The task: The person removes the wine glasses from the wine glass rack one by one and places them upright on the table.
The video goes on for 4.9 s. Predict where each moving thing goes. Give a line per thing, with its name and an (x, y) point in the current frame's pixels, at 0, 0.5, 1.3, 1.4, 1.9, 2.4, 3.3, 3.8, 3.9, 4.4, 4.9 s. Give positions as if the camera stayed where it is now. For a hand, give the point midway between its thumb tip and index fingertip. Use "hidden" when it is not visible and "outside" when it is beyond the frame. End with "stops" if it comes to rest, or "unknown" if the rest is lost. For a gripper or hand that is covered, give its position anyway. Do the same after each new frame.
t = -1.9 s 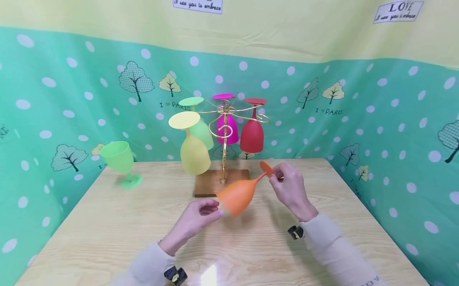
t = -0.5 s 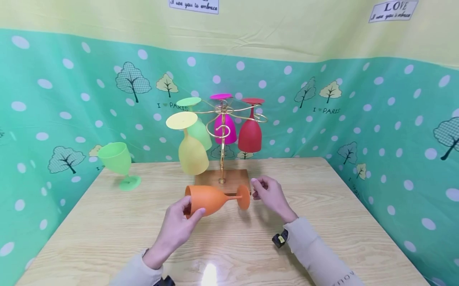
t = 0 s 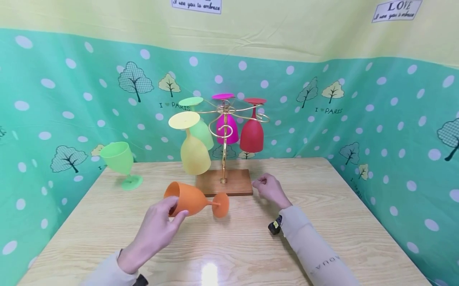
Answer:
orange plastic wine glass: (193, 199) (170, 189) (161, 164) (160, 162) (157, 160) (155, 158) (149, 158) stops
left hand: (179, 216) (163, 204) (152, 170) (150, 168) (147, 161) (145, 160) (158, 163) (173, 178) (176, 181) (190, 190) (194, 191)

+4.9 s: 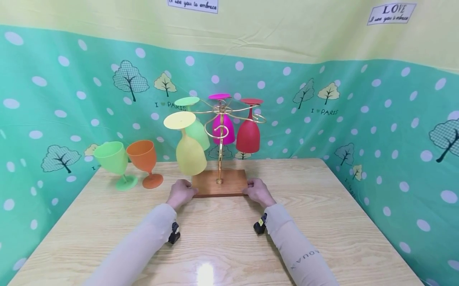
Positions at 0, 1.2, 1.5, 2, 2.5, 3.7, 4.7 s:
red plastic wine glass: (249, 133) (249, 133) (250, 131) (256, 133) (244, 131) (263, 132) (256, 176)
right hand: (243, 187) (255, 100) (257, 104) (259, 101) (249, 96) (271, 99) (279, 154)

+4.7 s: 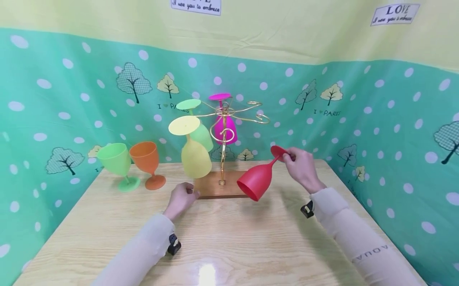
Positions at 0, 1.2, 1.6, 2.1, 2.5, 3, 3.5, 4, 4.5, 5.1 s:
red plastic wine glass: (259, 177) (231, 192) (222, 192) (196, 190) (167, 183) (143, 176) (132, 177) (132, 177) (133, 177) (123, 169)
left hand: (192, 192) (217, 209) (207, 204) (182, 198) (158, 191) (134, 182) (125, 183) (124, 182) (127, 173) (163, 141)
right hand: (282, 155) (258, 190) (250, 197) (251, 187) (247, 185) stops

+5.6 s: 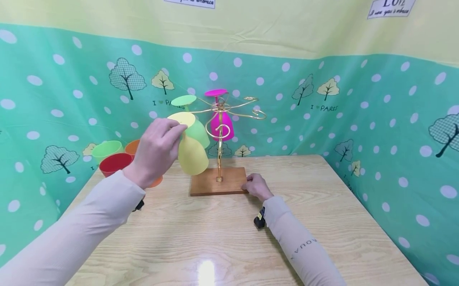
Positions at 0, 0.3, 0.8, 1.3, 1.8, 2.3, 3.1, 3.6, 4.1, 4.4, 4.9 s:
yellow plastic wine glass: (191, 149) (191, 150) (182, 151) (188, 147) (198, 152) (206, 161) (187, 183) (194, 195) (200, 190) (203, 188) (206, 187)
left hand: (178, 129) (178, 127) (172, 117) (180, 109) (190, 112) (195, 119) (152, 141) (159, 165) (168, 179) (177, 186) (186, 193)
right hand: (242, 184) (242, 184) (242, 183) (242, 184) (242, 184) (242, 184) (242, 184) (242, 174) (223, 187) (210, 206) (211, 201)

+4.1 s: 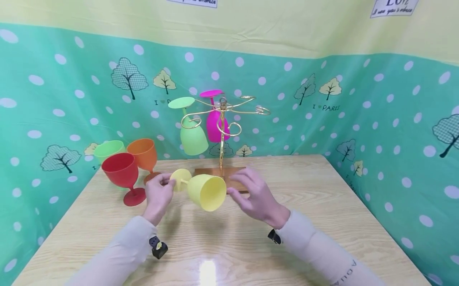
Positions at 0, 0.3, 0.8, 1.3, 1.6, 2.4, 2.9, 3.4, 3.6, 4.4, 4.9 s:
yellow plastic wine glass: (202, 190) (205, 188) (208, 187) (224, 181) (245, 170) (286, 145) (301, 145) (305, 149) (304, 149) (308, 149) (308, 149)
left hand: (170, 179) (179, 186) (188, 193) (193, 189) stops
right hand: (225, 187) (212, 206) (213, 201) (228, 194) (248, 182) (289, 145) (304, 142) (309, 145) (309, 145) (289, 149) (267, 164)

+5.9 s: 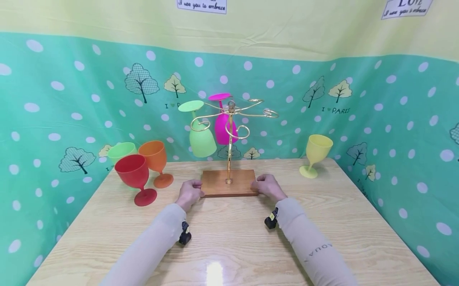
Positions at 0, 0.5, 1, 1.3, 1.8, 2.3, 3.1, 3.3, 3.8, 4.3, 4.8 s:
light green plastic wine glass: (201, 136) (201, 136) (201, 136) (201, 135) (196, 139) (198, 134) (204, 138) (202, 140) (205, 146) (202, 150) (186, 154)
left hand: (199, 190) (196, 179) (175, 120) (183, 107) (186, 106) (186, 102) (192, 103) (191, 105) (196, 110) (187, 111) (159, 114)

